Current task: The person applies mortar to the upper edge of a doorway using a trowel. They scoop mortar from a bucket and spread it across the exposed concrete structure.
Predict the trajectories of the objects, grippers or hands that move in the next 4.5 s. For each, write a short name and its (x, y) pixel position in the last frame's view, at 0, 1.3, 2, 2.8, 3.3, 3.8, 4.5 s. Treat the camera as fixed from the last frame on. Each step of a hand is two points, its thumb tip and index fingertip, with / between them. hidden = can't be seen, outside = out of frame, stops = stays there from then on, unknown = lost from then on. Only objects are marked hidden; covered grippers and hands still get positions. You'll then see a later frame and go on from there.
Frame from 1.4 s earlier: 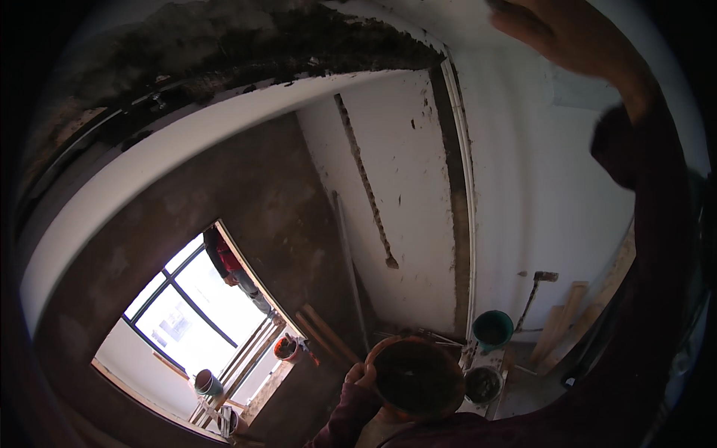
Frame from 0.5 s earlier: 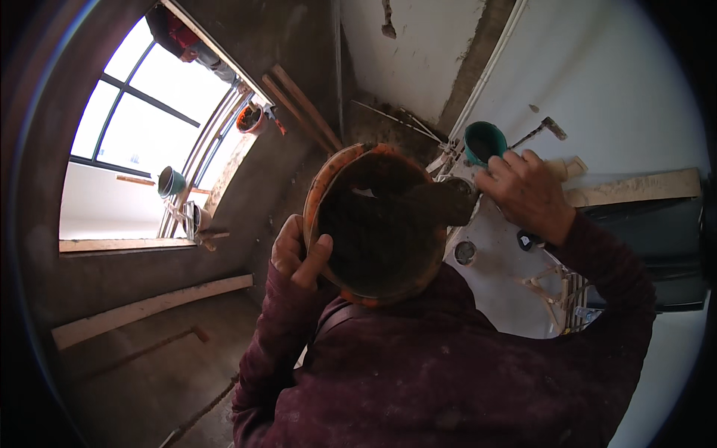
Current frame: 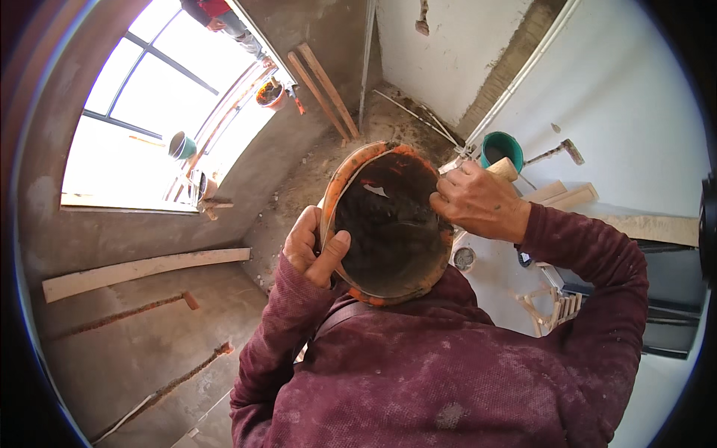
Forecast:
orange mortar bucket: (387, 223) (348, 228) (357, 253) (342, 312) (345, 303) (362, 299) (357, 297)
wooden-handled steel trowel: (423, 204) (481, 91) hidden hidden hidden hidden hidden
left hand: (347, 234)/(340, 236) (298, 239)/(302, 239) (303, 252)/(310, 235) (296, 304)/(305, 292) (301, 296)/(309, 278) (319, 289)/(325, 271) (316, 288)/(319, 274)
right hand: (447, 206)/(453, 203) (532, 237)/(553, 201) unknown

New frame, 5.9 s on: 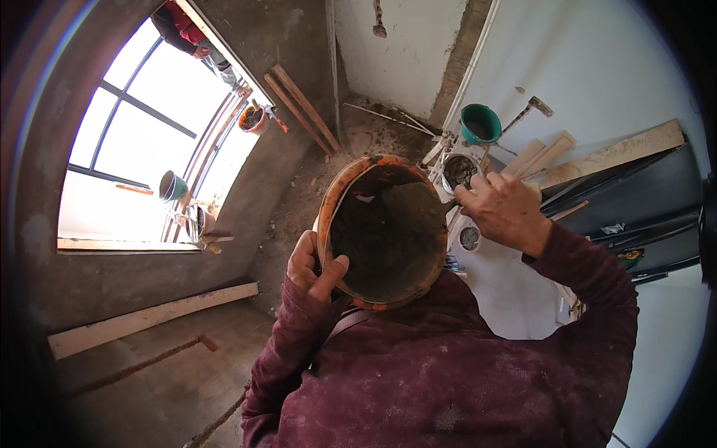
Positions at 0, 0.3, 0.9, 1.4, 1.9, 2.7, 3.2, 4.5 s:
orange mortar bucket: (382, 232) (383, 233) (389, 210) (413, 180) (414, 173) (434, 181) (417, 148) (359, 218)
wooden-handled steel trowel: (426, 208) (404, 219) (453, 180) hidden hidden hidden hidden (424, 201)
left hand: (345, 259)/(337, 256) (348, 260)/(339, 259) (352, 242)/(351, 227) (375, 198)/(368, 177) (378, 195)/(372, 168) (395, 189)/(393, 170) (369, 119)/(368, 117) (322, 226)/(315, 225)
right hand: (467, 210)/(469, 197) (440, 237)/(445, 221) (488, 222)/(493, 201) unknown

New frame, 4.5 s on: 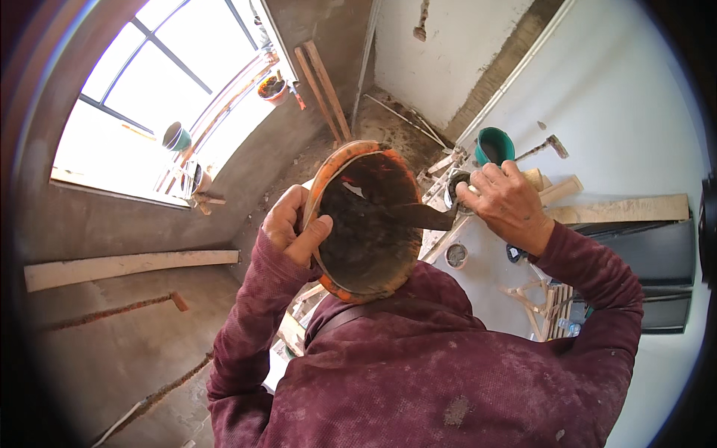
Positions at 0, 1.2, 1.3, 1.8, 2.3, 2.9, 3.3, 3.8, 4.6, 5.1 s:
orange mortar bucket: (363, 222) (346, 221) (339, 239) (354, 245) (367, 208) (415, 64) (382, 109) (372, 111) (400, 71) (412, 53)
wooden-handled steel trowel: (428, 217) (402, 195) (408, 182) hidden hidden hidden hidden hidden hidden hidden
left hand: (325, 221)/(317, 218) (299, 240)/(292, 247) (294, 242)/(292, 248) (307, 244)/(303, 245) (322, 181)/(317, 188) (337, 55)/(342, 56) (315, 93)/(323, 104) (291, 113)/(309, 119) (335, 78)/(334, 53) (353, 32)/outside
right hand: (476, 196)/(472, 188) (453, 219)/(447, 195) (456, 212)/(459, 187) unknown

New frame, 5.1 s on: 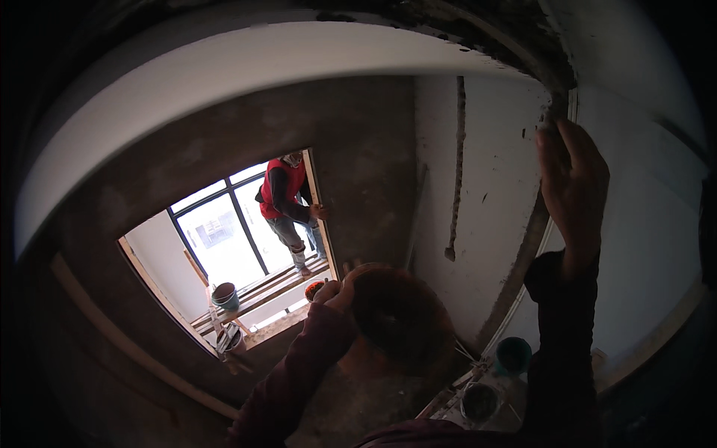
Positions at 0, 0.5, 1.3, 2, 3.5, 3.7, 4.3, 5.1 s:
orange mortar bucket: (395, 323) (385, 346) (320, 422) (317, 428) (307, 413) (319, 403) (316, 404) (325, 415)
wooden-handled steel trowel: (521, 56) (470, 304) (370, 430) (351, 430) (356, 57) (326, 55) (322, 83) (323, 117)
left hand: (361, 306)/(367, 280) (354, 316)/(359, 306) (295, 402)/(294, 410) (285, 416)/(282, 422) (273, 417)/(277, 423) (284, 413)/(286, 416) (281, 406)/(288, 415) (286, 419)/(293, 426)
right hand: (541, 135)/(552, 118) (502, 344)/(513, 334) (406, 410)/(409, 409) (370, 422)/(372, 419) (409, 144)/(404, 154) (366, 128)/(356, 145) (381, 139)/(365, 170) (373, 198)/(342, 230)

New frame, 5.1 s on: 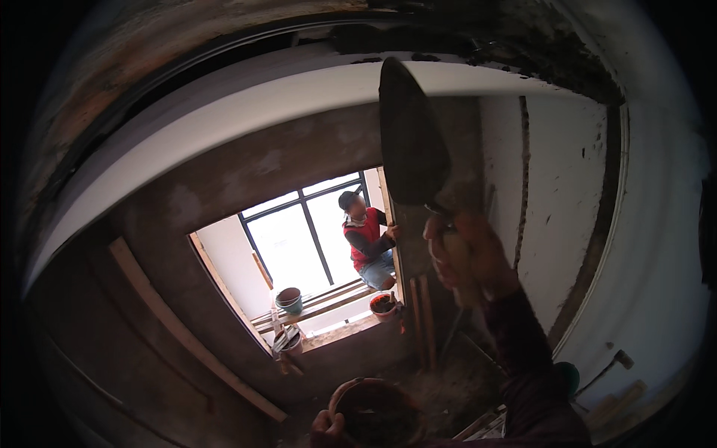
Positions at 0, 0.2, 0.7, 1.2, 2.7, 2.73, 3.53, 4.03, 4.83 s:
orange mortar bucket: (376, 412) (365, 414) (320, 429) (318, 433) (335, 431) (333, 430) (322, 434) (329, 425) (336, 427)
wooden-handled steel trowel: (414, 143) (362, 132) (270, 97) (312, 174) (313, 126) (305, 126) (291, 142) (385, 405) (373, 430)
left hand: (339, 411)/(343, 419) (331, 419)/(330, 421) (289, 435)/(288, 431) (288, 422)/(289, 430) (304, 422)/(309, 423) (302, 422)/(307, 423) (293, 424)/(296, 429) (303, 427)/(299, 425) (313, 428)/(312, 428)
right hand: (455, 211)/(427, 237) (379, 212)/(349, 231) (266, 152)/(227, 161) (350, 231)/(321, 259) (320, 224)/(333, 202) (314, 218)/(326, 196) (292, 230)/(303, 197) (425, 436)/(428, 415) (407, 418)/(407, 415)

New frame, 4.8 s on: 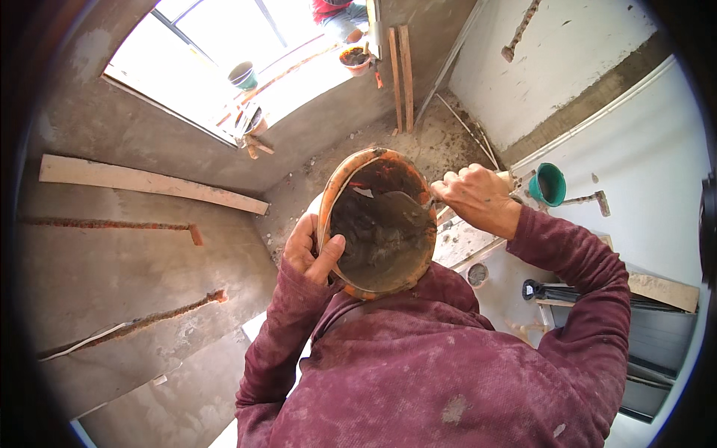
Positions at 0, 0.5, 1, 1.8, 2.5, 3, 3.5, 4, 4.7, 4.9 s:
orange mortar bucket: (376, 223) (373, 217) (366, 209) (355, 208) (363, 216) (371, 219) (352, 226) (356, 217) (380, 206) (367, 212)
wooden-handled steel trowel: (406, 213) (388, 228) (431, 46) hidden hidden hidden hidden hidden hidden hidden
left hand: (343, 236)/(337, 235) (330, 228)/(329, 233) (324, 230)/(318, 230) (314, 233)/(313, 239) (317, 230)/(322, 242) (323, 229)/(327, 239) (308, 243)/(308, 247) (310, 235)/(309, 242) (332, 226)/(331, 228) (329, 242)/(326, 242)
right hand: (451, 193)/(451, 190) (445, 221)/(441, 211) (500, 115)/(505, 92) unknown

